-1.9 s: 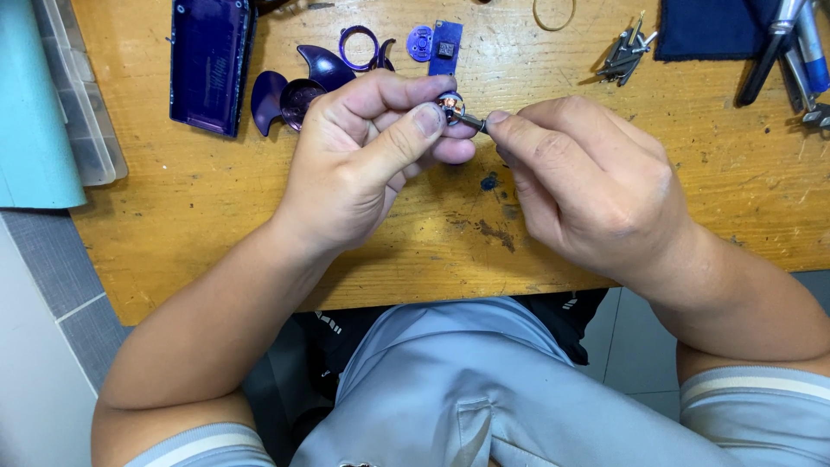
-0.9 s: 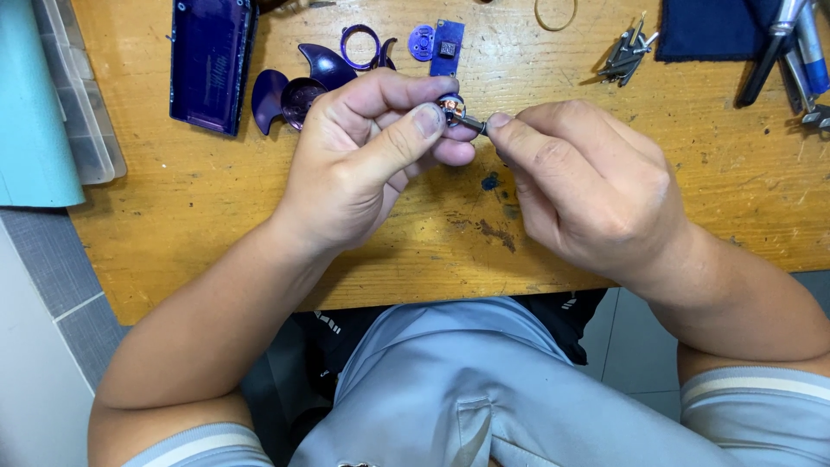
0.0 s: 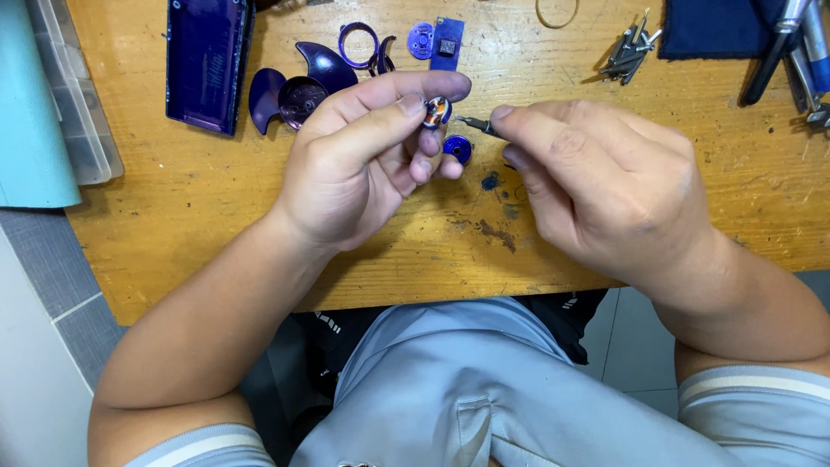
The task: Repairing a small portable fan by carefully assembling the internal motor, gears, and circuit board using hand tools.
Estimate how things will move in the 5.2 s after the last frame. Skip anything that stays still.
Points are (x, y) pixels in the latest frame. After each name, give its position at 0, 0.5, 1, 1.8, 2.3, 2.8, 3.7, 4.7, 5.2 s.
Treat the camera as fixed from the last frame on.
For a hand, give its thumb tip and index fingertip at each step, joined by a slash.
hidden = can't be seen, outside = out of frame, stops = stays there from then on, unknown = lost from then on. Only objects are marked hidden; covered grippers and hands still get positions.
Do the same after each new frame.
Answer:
small copper-wound motor stator: (437, 112) (449, 120) (451, 118) (440, 111) (448, 114) (443, 114) (432, 115) (462, 112) (466, 122)
gray precision screwdriver: (485, 126) (485, 130) (487, 128) (473, 124) (497, 131) (497, 136) (608, 70) stops
end-cutting pliers with olive handles: hidden hidden hidden hidden hidden hidden hidden outside (559, 107)
left hand: (419, 103)/(459, 83) (436, 110)/(468, 91) (438, 114)/(468, 90) (424, 109)/(457, 88) (431, 110)/(464, 92) (423, 99)/(457, 99) (427, 122)/(431, 72) (469, 139)/(465, 87) (471, 141)/(473, 100)
right hand: (516, 142)/(503, 118) (517, 134)/(502, 123) (517, 133)/(502, 120) (502, 132)/(490, 118) (510, 133)/(503, 123) (500, 146)/(498, 121) outside outside (595, 126)/(592, 144)

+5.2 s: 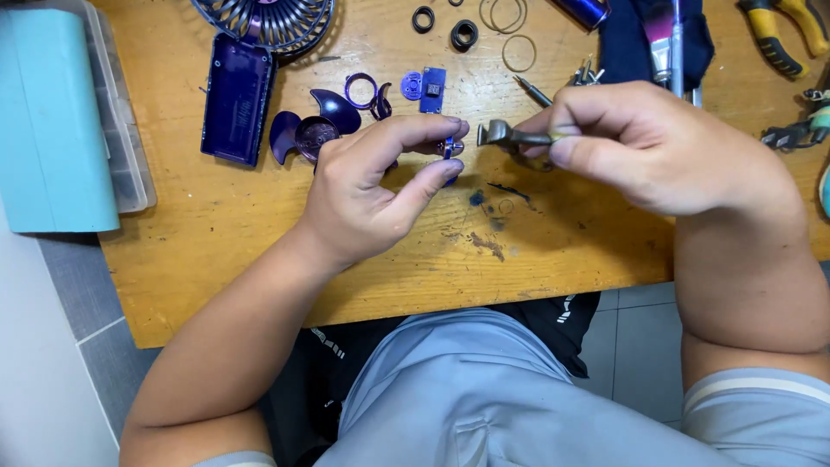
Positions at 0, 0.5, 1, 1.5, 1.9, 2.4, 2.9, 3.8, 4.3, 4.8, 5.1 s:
small copper-wound motor stator: (450, 148) (460, 167) (458, 167) (458, 167) (455, 166) (454, 169) (453, 165) (457, 162) (456, 166) (452, 166) (453, 159)
end-cutting pliers with olive handles: (525, 136) (518, 169) (516, 172) (510, 173) (505, 168) (504, 171) (504, 169) (509, 171) (507, 173) (506, 172) (505, 164)
left hand: (455, 163)/(455, 130) (471, 183)/(470, 150) (467, 183)/(468, 152) (459, 174)/(465, 146) (460, 176)/(460, 145) (462, 179)/(458, 149) (461, 177)/(455, 148) (459, 173)/(464, 142) (459, 175)/(467, 143) (454, 170)/(460, 144) (454, 168)/(453, 143)
right hand: (554, 149)/(555, 164) (535, 179)/(555, 191) (531, 183)/(531, 194) (517, 186)/(517, 188) (517, 186)/(540, 182) (520, 188)/(542, 185) (523, 188)/(543, 184) (528, 181)/(550, 191) (524, 183)/(543, 190) (525, 182)/(545, 182) (525, 180)/(546, 175)

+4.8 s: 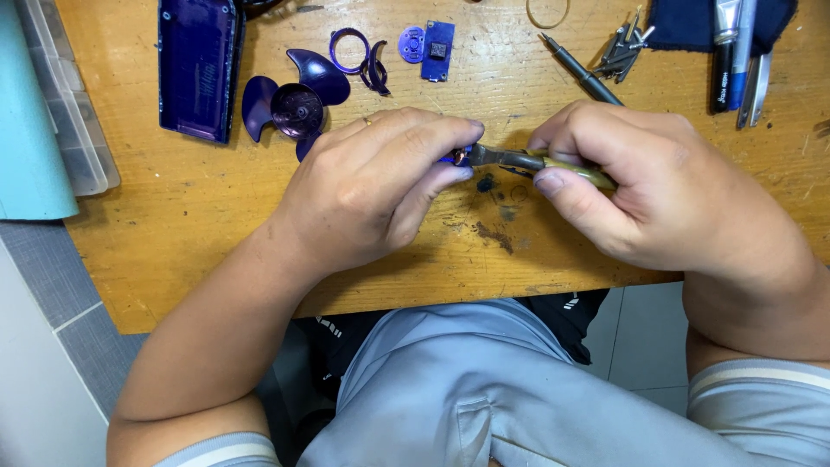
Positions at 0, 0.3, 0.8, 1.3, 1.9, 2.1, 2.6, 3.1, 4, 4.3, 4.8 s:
small copper-wound motor stator: (458, 156) (459, 147) (454, 143) (427, 100) (436, 122) (434, 121) (424, 125) (409, 123) hidden hidden hidden
end-cutting pliers with olive handles: (524, 161) (524, 152) (523, 149) (561, 75) (548, 120) (549, 108) (543, 108) (535, 113) (524, 129) stops
blue metal motor rotor cup: hidden hidden hidden (447, 156) (447, 156) (447, 156) (447, 156) (447, 156) (462, 153) (420, 108) (431, 121)
left hand: (461, 160)/(469, 128) (461, 157)/(461, 126) (454, 149)/(456, 119) (429, 112)/(433, 82) (428, 130)/(442, 103) (433, 126)/(436, 108) (427, 141)/(423, 107) (432, 164)/(451, 122) (473, 174)/(461, 122) (393, 126)/(441, 75) (397, 131)/(462, 87)
right hand: (546, 172)/(570, 172) (546, 172)/(573, 164) (545, 162)/(573, 161) (563, 96)/(609, 96) (555, 167)/(586, 129) (553, 148)/(581, 123) (551, 163)/(561, 127) (534, 146)/(549, 154) (595, 212)/(562, 216) (493, 134)/(506, 125) (488, 145)/(500, 135)

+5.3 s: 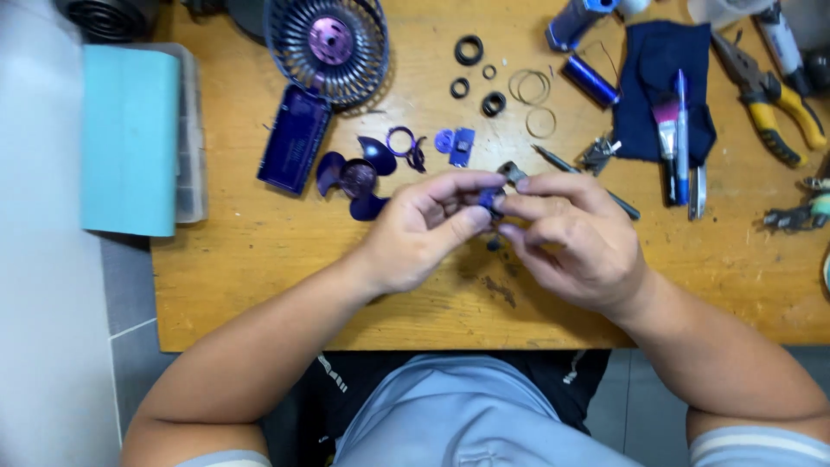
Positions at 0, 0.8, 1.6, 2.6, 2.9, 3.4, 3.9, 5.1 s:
gray precision screwdriver: (571, 170) (571, 170) (571, 170) (596, 154) (619, 129) (615, 230) (602, 251) (586, 262)
blue metal motor rotor cup: (490, 201) (495, 211) (450, 169) (458, 183) (466, 191) (473, 199) (479, 206) (486, 214)
left hand: (483, 216)/(502, 179) (491, 217)/(508, 183) (434, 176)/(447, 148) (444, 188)/(462, 161) (450, 196)/(472, 166) (456, 204)/(484, 173) (461, 210)/(492, 179) (480, 235)/(487, 192)
right hand: (502, 232)/(531, 238) (501, 224)/(535, 255) (556, 168)/(567, 151) (584, 179)/(590, 147) (611, 156)/(613, 103) (571, 215)/(567, 187) (530, 242)/(529, 222) (521, 245)/(521, 228)

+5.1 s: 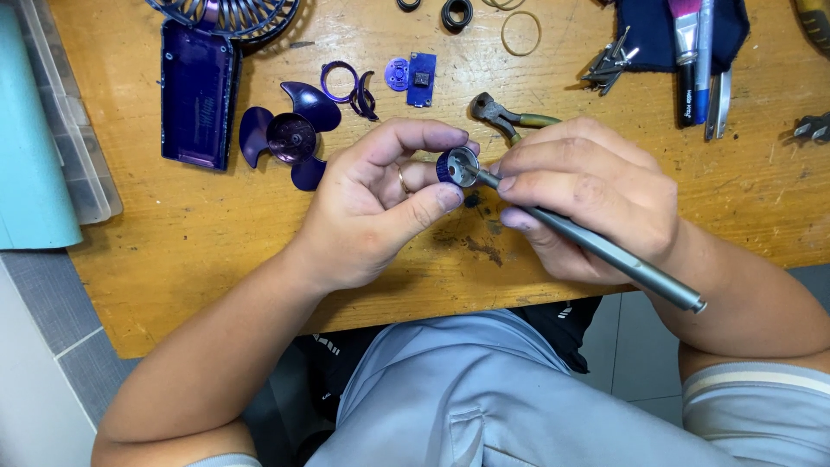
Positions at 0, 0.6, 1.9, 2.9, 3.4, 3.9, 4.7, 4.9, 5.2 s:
gray precision screwdriver: (590, 240) (608, 252) (594, 247) (677, 223) (598, 236) (563, 236) (607, 194) (609, 186) (599, 215)
blue metal motor rotor cup: (458, 167) (432, 149) (440, 163) (445, 149) (441, 160) (444, 167) (451, 175) stops
left hand: (453, 196)/(457, 139) (419, 151)/(420, 160) (424, 162)/(428, 169) (463, 171)/(454, 116) (458, 180)/(450, 132) (462, 185)/(451, 139) (464, 192)/(471, 144) stops
right hand: (502, 214)/(501, 188) (523, 229)/(525, 202) (506, 225)/(509, 196) (589, 193)/(584, 161) (506, 222)/(502, 187) (492, 214)/(488, 186) (515, 189)/(505, 169) (520, 183)/(509, 165) (513, 199)/(503, 177)

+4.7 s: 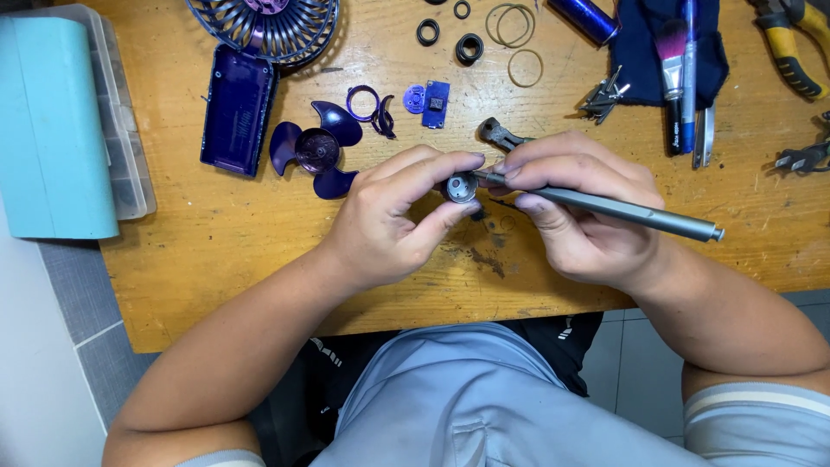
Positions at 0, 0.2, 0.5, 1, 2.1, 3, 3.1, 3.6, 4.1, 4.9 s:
gray precision screwdriver: (599, 205) (601, 198) (592, 223) (594, 231) (539, 271) (574, 245) (576, 245) (614, 241) (598, 230) (588, 249)
left hand: (472, 203)/(479, 160) (470, 203)/(480, 161) (470, 204)/(477, 158) (476, 205)/(474, 159) (472, 204)/(463, 161) (478, 215)/(467, 168) (480, 217)/(468, 169) (475, 205)/(468, 156) (472, 210)/(465, 156) (479, 216)/(461, 171)
right hand: (518, 199)/(510, 182) (522, 194)/(512, 179) (516, 208)/(507, 189) (515, 218)/(504, 195) (493, 223)/(487, 213) (497, 225)/(495, 199) (498, 227)/(495, 200) (541, 214)/(535, 194) (548, 214)/(552, 181) (508, 236)/(513, 201)

